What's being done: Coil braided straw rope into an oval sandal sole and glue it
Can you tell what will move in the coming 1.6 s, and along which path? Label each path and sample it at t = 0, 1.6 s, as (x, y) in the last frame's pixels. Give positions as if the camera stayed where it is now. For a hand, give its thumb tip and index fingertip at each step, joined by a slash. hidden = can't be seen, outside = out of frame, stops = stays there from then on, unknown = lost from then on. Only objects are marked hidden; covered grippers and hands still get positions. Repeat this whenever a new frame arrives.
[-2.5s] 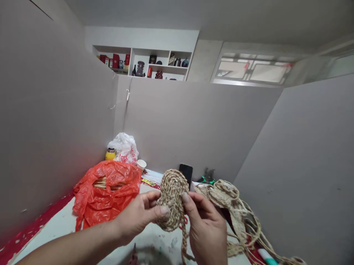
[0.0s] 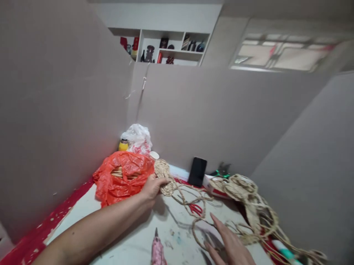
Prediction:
coiled braided straw rope sole: (164, 177) (147, 155)
left hand: (167, 173)/(169, 173) (153, 156)/(151, 154)

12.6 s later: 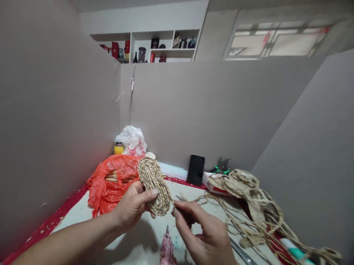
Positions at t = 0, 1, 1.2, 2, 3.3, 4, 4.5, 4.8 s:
coiled braided straw rope sole: (154, 187) (152, 177) (154, 175) (175, 173) (191, 168) (176, 180) (181, 172) (176, 165)
left hand: (159, 191)/(161, 194) (157, 176)/(159, 178) (161, 174)/(162, 177) (186, 177)/(181, 174) (214, 202)/(210, 175) (194, 201)/(187, 167) (193, 178)/(185, 163) (182, 168)/(183, 171)
right hand: (178, 214)/(173, 208) (175, 204)/(172, 185) (177, 201)/(175, 184) (198, 206)/(196, 195) (223, 184)/(215, 178) (215, 195)/(205, 186) (214, 189)/(207, 182) (216, 190)/(198, 183)

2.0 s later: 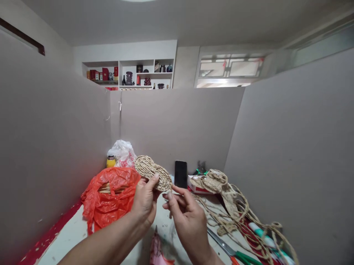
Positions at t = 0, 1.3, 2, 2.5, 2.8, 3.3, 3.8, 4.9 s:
coiled braided straw rope sole: (153, 174) (162, 168) (152, 177) (157, 172) (154, 168) (167, 187) (170, 194) (160, 190)
left hand: (160, 175)/(157, 174) (173, 187)/(174, 171) (165, 191)/(160, 168) (163, 174)/(159, 165) (157, 169)/(159, 172) (168, 188)/(173, 186) (174, 194)/(180, 194) (164, 178)/(169, 180)
right hand: (169, 195)/(170, 189) (181, 176)/(180, 174) (175, 183)/(173, 180) (177, 181)/(176, 178) (180, 182)/(170, 180) (185, 181)/(183, 185) (181, 191)/(182, 195) (180, 186)/(176, 187)

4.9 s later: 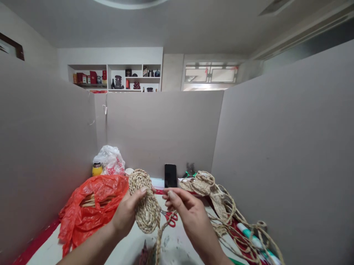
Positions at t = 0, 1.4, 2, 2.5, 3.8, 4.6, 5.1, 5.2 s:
coiled braided straw rope sole: (144, 201) (149, 202) (154, 205) (159, 194) (156, 199) (164, 196) stops
left hand: (147, 188)/(154, 189) (151, 216)/(158, 186) (150, 213)/(164, 192) (156, 197)/(160, 192) (155, 198)/(156, 199) (156, 199)/(158, 201) (158, 201)/(160, 201) (159, 200)/(163, 203)
right hand: (165, 196)/(162, 196) (156, 228)/(158, 194) (164, 201)/(157, 202) (166, 195)/(163, 192) (162, 201)/(155, 210) (166, 202)/(163, 205) unknown

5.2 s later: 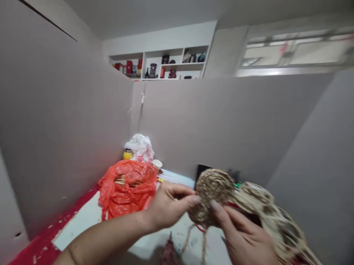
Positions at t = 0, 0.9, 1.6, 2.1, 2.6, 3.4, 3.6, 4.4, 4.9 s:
coiled braided straw rope sole: (210, 196) (208, 197) (208, 196) (205, 192) (175, 181) (176, 166) (184, 167) (212, 176) (211, 181)
left hand: (207, 201)/(208, 205) (202, 200)/(202, 212) (204, 197)/(213, 204) (180, 177)/(168, 150) (173, 181)/(181, 158) (176, 160)/(180, 156) (189, 164)/(184, 156) (199, 173)/(194, 164) (180, 180)/(184, 186)
right hand: (210, 208)/(207, 215) (211, 203)/(212, 222) (211, 197)/(212, 216) (211, 192)/(221, 213) (183, 172)/(183, 190) (196, 216)/(192, 196) (201, 213)/(213, 187) (219, 194)/(216, 191) (222, 204)/(219, 196)

